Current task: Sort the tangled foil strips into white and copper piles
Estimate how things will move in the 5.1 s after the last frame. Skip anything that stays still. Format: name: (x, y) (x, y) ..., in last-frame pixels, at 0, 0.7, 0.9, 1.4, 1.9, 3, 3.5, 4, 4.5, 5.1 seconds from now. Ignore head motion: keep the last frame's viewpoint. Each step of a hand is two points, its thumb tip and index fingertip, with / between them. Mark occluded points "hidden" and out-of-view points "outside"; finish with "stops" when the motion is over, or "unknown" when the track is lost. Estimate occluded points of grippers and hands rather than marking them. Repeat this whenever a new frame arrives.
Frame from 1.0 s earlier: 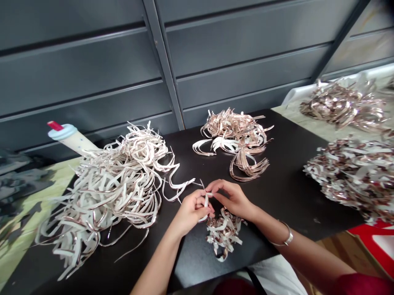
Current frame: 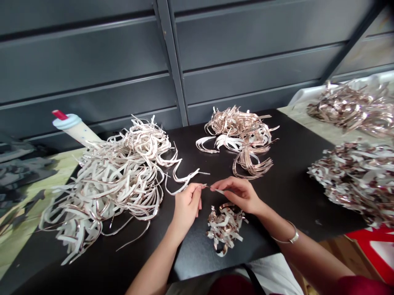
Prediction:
copper and white foil strip: (207, 187) (211, 193) (210, 195) (213, 200) hidden hidden hidden hidden hidden hidden
copper and white foil strip: hidden hidden hidden hidden hidden (240, 180) (239, 160) (205, 184) (205, 193) (197, 214)
left hand: (202, 187)/(207, 189) (208, 196)/(213, 202) (209, 195)/(210, 197) (196, 192)/(201, 194) (196, 182)/(193, 170) (196, 182)/(195, 174) (210, 189)/(213, 187) (194, 181)/(193, 184) (204, 196)/(215, 195) (212, 194)/(217, 200)
right hand: (224, 193)/(218, 192) (216, 189)/(214, 195) (217, 192)/(216, 197) (214, 196)/(211, 198) (225, 247)/(206, 218) (248, 178)/(249, 181) (243, 162)/(243, 169) (217, 182)/(217, 182) (225, 190)/(220, 193) (220, 191)/(213, 189)

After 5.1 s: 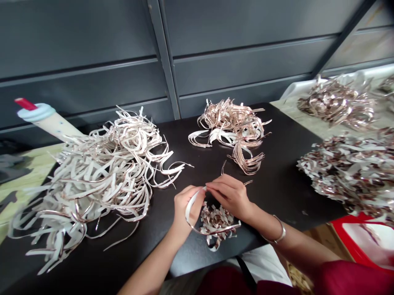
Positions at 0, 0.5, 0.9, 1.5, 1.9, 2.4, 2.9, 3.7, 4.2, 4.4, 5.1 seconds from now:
copper and white foil strip: (188, 213) (196, 214) (198, 210) (197, 216) (197, 217) (200, 221) (184, 214) (182, 206) (189, 184) (177, 193) (201, 179)
left hand: (205, 191)/(210, 197) (206, 195)/(213, 193) (205, 196)/(212, 191) (207, 196)/(214, 191) (205, 195)/(212, 190) (206, 195)/(213, 194) (203, 189)/(208, 196) (207, 195)/(204, 181) (204, 189)/(204, 196) (201, 187)/(202, 190) (213, 197)/(203, 205)
right hand: (212, 188)/(205, 187) (210, 187)/(205, 192) (209, 188)/(204, 188) (213, 185)/(208, 188) (211, 190)/(205, 189) (210, 189)/(208, 195) (208, 188)/(208, 184) (218, 198)/(219, 201) (217, 199)/(214, 199) (209, 192)/(211, 190) (207, 199)/(209, 199)

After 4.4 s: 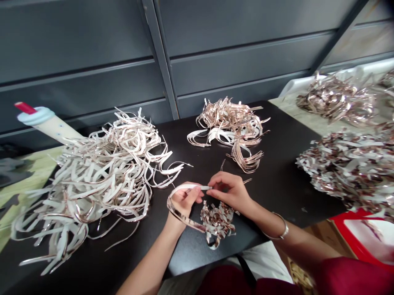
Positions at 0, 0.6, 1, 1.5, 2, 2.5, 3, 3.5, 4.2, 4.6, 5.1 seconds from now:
copper and white foil strip: (175, 193) (199, 178) (200, 175) (205, 171) (202, 175) (200, 183) (196, 185) (197, 188) (195, 183) (198, 181) (201, 189)
left hand: (200, 186)/(201, 189) (211, 195)/(202, 204) (210, 195)/(205, 203) (206, 198)/(200, 208) (208, 199)/(209, 191) (211, 194)/(209, 181) (209, 196)/(202, 181) (206, 196)/(199, 180) (203, 194)/(205, 190) (204, 195)/(206, 199) (206, 195)/(206, 203)
right hand: (208, 191)/(210, 189) (205, 198)/(207, 198) (210, 190)/(210, 193) (204, 201)/(210, 197) (207, 196)/(209, 200) (211, 186)/(203, 183) (211, 193)/(199, 187) (214, 196)/(204, 190) (248, 155)/(236, 159) (200, 190)/(206, 193) (206, 190)/(202, 188)

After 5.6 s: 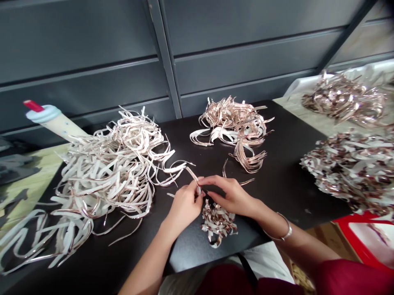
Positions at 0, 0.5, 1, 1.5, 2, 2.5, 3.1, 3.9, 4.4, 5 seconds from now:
copper and white foil strip: (198, 184) (200, 183) (206, 191) (206, 186) (238, 191) (245, 224) (242, 214) stops
copper and white foil strip: (225, 174) (225, 174) (225, 174) (225, 174) (225, 174) (225, 174) (225, 180) (209, 188) (185, 184) (186, 218)
left hand: (201, 193)/(205, 182) (205, 194)/(208, 183) (202, 191)/(209, 190) (202, 191)/(209, 187) (187, 181)/(193, 184) (173, 173)/(173, 167) (204, 186)/(207, 194) (198, 190)/(203, 186) (206, 185)/(205, 196) (205, 188)/(210, 199)
right hand: (211, 191)/(201, 184) (221, 188)/(212, 174) (231, 193)/(214, 186) (211, 187)/(209, 190) (221, 180)/(219, 182) (228, 214)/(218, 213) (239, 180)/(239, 184) (223, 165)/(219, 168) (210, 199)/(205, 192) (210, 186)/(204, 184)

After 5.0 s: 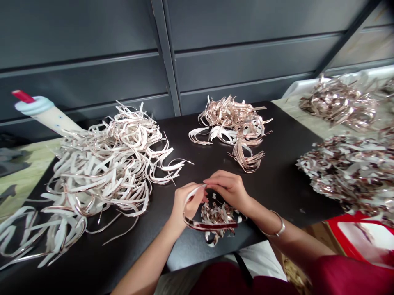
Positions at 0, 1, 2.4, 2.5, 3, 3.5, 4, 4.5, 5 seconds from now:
copper and white foil strip: (187, 217) (196, 218) (198, 172) (199, 173) (211, 170) (210, 173) (200, 183) (198, 183) (201, 182)
left hand: (204, 186)/(208, 198) (204, 189)/(207, 200) (211, 189)/(206, 201) (213, 192)/(207, 201) (206, 193)/(205, 202) (208, 194)/(208, 204) (213, 199)/(208, 178) (209, 195)/(201, 179) (207, 193)/(205, 185)
right hand: (209, 185)/(203, 183) (208, 183)/(204, 187) (207, 191)/(209, 193) (208, 191)/(210, 193) (219, 183)/(213, 187) (211, 187)/(215, 190) (208, 193)/(204, 189) (213, 189)/(201, 183) (226, 174)/(218, 171)

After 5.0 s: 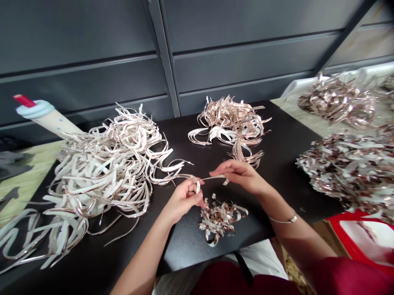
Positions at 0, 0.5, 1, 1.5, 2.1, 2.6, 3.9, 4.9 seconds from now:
copper and white foil strip: (199, 182) (200, 182) (206, 182) (198, 184) (200, 184) (208, 186) (214, 192) hidden
left hand: (206, 193)/(204, 185) (200, 193)/(202, 193) (203, 193)/(200, 205) (201, 191)/(203, 191) (199, 188)/(204, 193) (202, 192)/(206, 183) (202, 196)/(205, 199) (174, 174)/(176, 174)
right hand: (225, 174)/(217, 171) (224, 181)/(216, 177) (209, 184)/(211, 183) (208, 186)/(202, 183) (217, 187)/(205, 178) (204, 194)/(208, 186) (217, 189)/(219, 184) (221, 245)/(204, 217)

